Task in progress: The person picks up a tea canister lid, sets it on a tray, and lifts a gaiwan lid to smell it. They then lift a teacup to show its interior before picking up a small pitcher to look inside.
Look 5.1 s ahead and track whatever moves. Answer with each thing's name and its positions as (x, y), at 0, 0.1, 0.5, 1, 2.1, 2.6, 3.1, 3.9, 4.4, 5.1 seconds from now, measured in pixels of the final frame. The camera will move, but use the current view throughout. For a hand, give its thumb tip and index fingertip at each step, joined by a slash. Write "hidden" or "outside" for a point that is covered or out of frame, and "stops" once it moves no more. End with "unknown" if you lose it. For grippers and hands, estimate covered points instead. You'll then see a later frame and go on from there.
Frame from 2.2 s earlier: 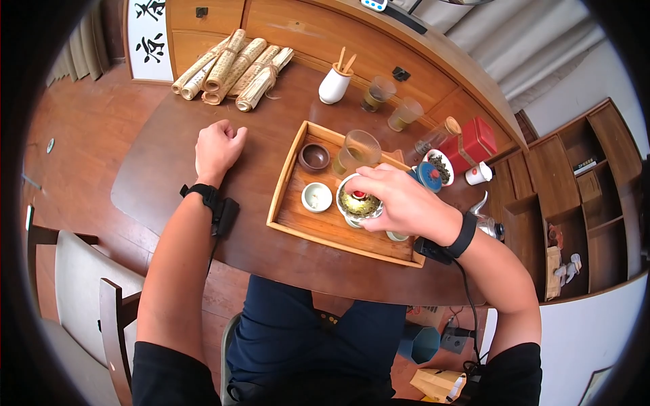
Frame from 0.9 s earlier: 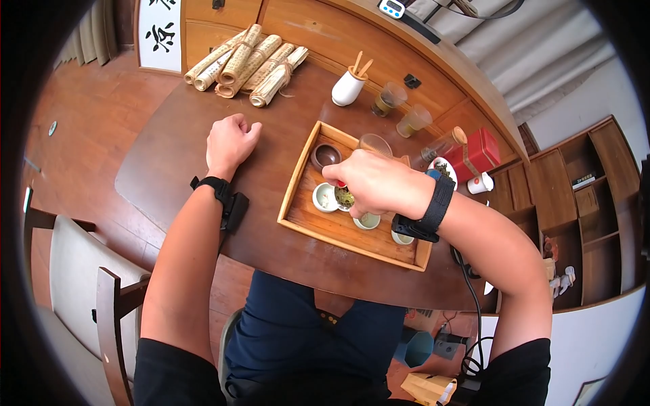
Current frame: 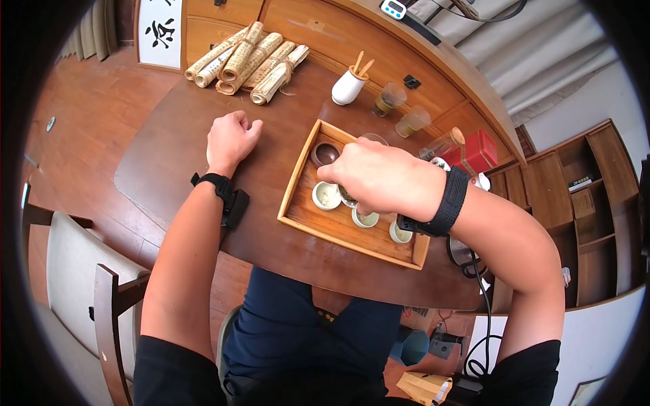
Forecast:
patterned gaiwan with red-knobbed lid: (347, 194) (348, 195) (347, 193) hidden (405, 186) (394, 182) stops
pale green teacup: (400, 232) (400, 232) (400, 232) (400, 232) (400, 232) (400, 232) (400, 232) (400, 232) (402, 227) (425, 223)
right hand: (352, 183)/(336, 180) (353, 181)/(337, 180) (352, 180)/(335, 179) (346, 186)/(319, 180) (399, 207)/(406, 176) (385, 194)/(401, 174) (383, 195)/(404, 171) (411, 249)/(428, 232) (406, 240)/(414, 226) (424, 237)/(436, 217)

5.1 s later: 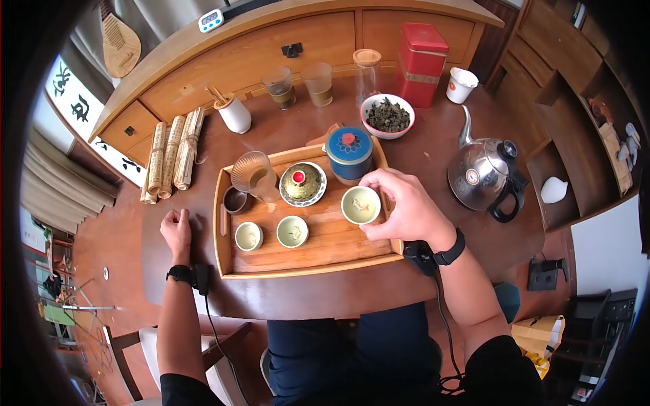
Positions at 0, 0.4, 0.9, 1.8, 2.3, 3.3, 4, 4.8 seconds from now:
pale green teacup: (361, 205) (366, 196) stops
left hand: (182, 209)/(179, 224) (182, 208)/(178, 224) (181, 209)/(179, 223) (184, 208)/(183, 221) (185, 207)/(184, 219) (201, 183)/(197, 195) (186, 181)/(186, 190) (189, 181)/(190, 189)
right hand: (365, 226)/(367, 190) (366, 218)/(370, 181) stops

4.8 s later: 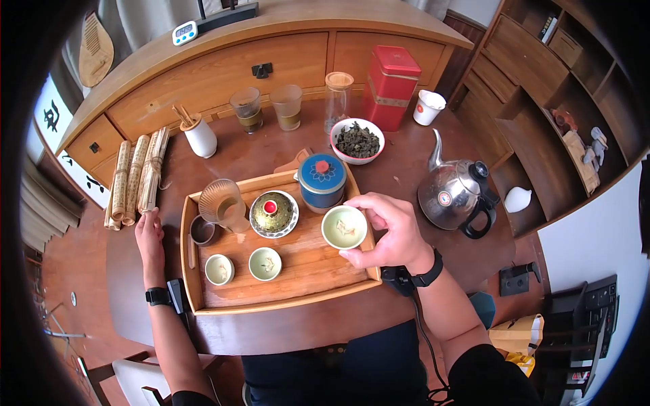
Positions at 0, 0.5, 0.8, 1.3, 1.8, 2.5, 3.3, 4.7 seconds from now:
pale green teacup: (344, 227) (333, 210) (338, 221) (338, 221) (342, 226) (344, 220) stops
right hand: (344, 251)/(348, 208) (332, 237)/(338, 193) (336, 245)/(343, 206) (339, 243)/(347, 200) (341, 246)/(351, 203) (341, 244)/(349, 199) stops

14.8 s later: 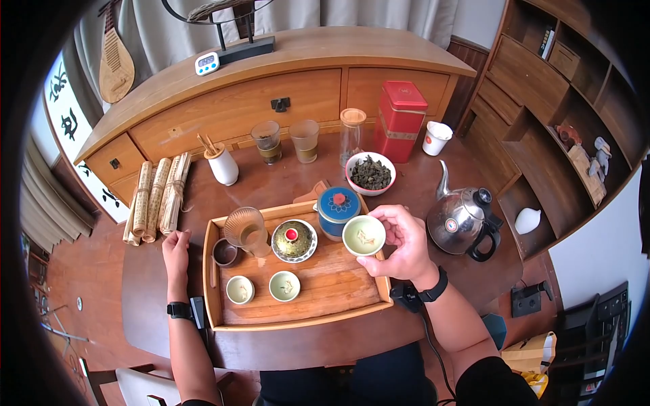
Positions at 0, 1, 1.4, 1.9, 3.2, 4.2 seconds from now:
pale green teacup: (364, 235) (362, 234) (365, 234) (372, 230) (373, 227) (373, 220)
right hand: (359, 257)/(371, 217) (358, 256)/(371, 213) (358, 257)/(371, 217) (362, 254)/(378, 209) (365, 253)/(380, 207) (363, 238)/(383, 205)

